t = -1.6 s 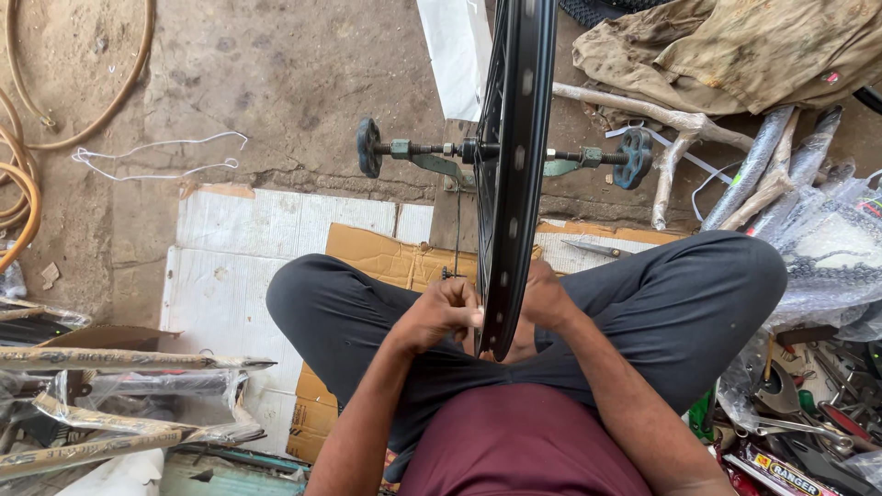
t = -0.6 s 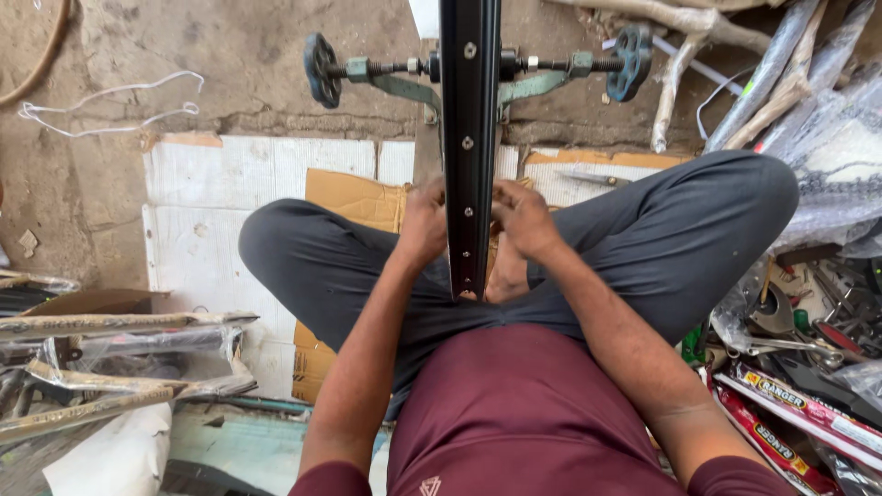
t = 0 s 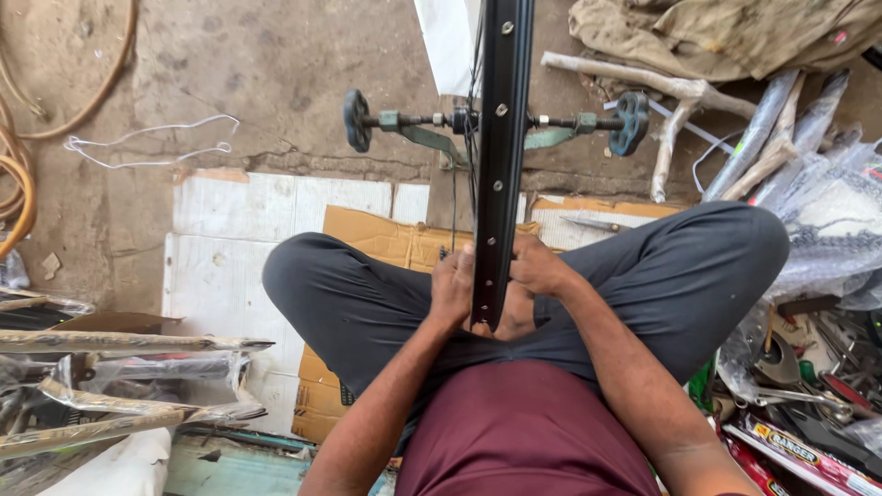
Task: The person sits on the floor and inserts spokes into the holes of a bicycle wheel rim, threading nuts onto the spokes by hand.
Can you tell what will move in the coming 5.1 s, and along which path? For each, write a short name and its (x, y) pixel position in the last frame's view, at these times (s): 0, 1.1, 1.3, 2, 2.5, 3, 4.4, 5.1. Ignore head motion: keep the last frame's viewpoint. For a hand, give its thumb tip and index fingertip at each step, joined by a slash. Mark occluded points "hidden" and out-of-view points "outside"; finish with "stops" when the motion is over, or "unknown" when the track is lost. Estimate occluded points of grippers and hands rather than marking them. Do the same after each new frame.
black spoked bicycle wheel: (499, 138) (521, 123) (521, 128) (522, 123) (520, 129) (513, 163) (502, 172) (511, 159)
left hand: (469, 246)/(477, 267) (479, 289)/(481, 284) (485, 280)/(475, 263) (486, 302)/(498, 290) (490, 270)/(475, 260) (488, 208)/(478, 190) (477, 260)/(467, 264) (489, 279)/(473, 263)
right hand: (495, 264)/(493, 263) (493, 248)/(490, 237) (497, 259)/(496, 250) (507, 249)/(502, 250) (506, 278)/(503, 268) (508, 248)/(507, 231) (503, 234)/(501, 240) (492, 242)/(487, 231)

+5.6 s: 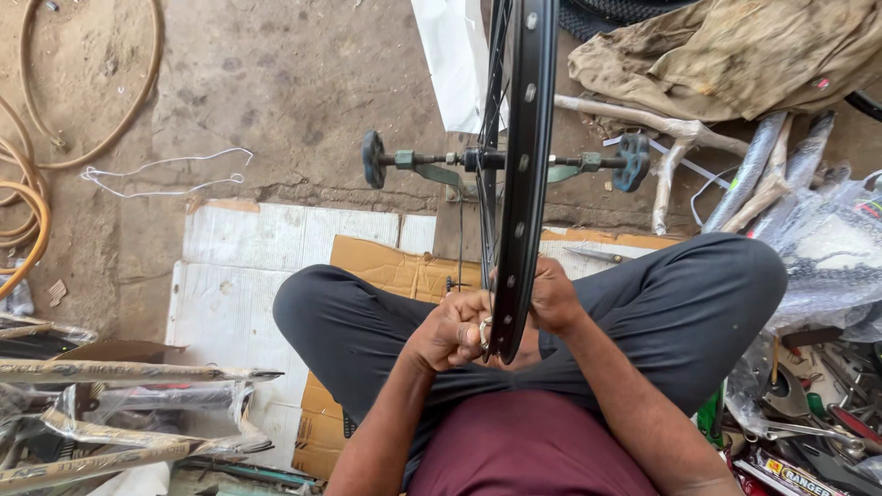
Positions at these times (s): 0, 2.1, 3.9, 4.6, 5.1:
black spoked bicycle wheel: (520, 165) hidden (501, 212) (493, 210) (472, 209)
right hand: (513, 280)/(504, 283) (481, 265)/(486, 264) (529, 229)/(528, 218) (532, 227)/(532, 217) (536, 242)/(535, 233)

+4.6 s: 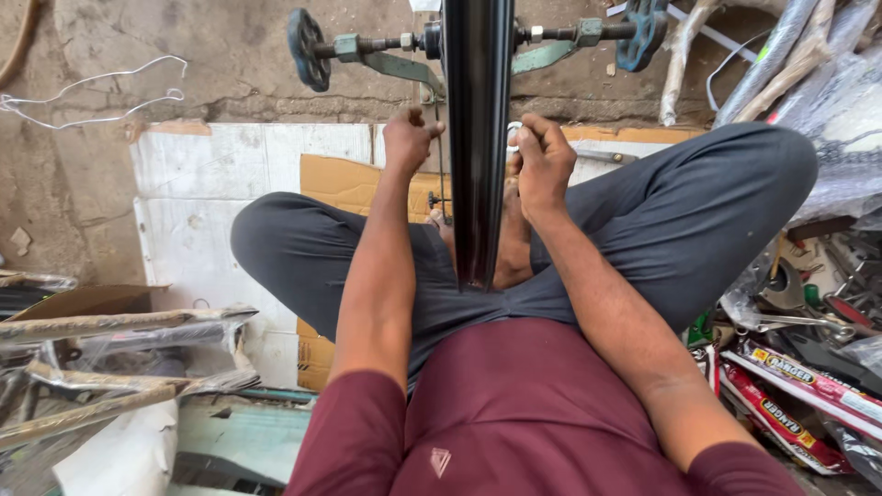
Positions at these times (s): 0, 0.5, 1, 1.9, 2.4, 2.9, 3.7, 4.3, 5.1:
black spoked bicycle wheel: (477, 110) (453, 112) (459, 114) (454, 114) (459, 112) (457, 112) (454, 117) (447, 117) (451, 111)
silver ring-shaped spoke wrench: (514, 138) (517, 150) (508, 177) (496, 256) (497, 253) (495, 254) (492, 249) (497, 266) (485, 240)
left hand: (445, 117)/(423, 102) (430, 85)/(435, 95) (436, 91)/(437, 89) (432, 87)/(437, 101) (435, 94)/(437, 92) (437, 93)/(439, 100) (433, 92)/(436, 105) stops
right hand: (520, 128)/(520, 115) (525, 145)/(524, 134) (519, 173)/(515, 157) (507, 273)/(491, 263) (507, 272)/(492, 264) (494, 278)/(491, 269) (480, 279)/(488, 269) (482, 322)/(497, 285) (479, 260)/(488, 259)

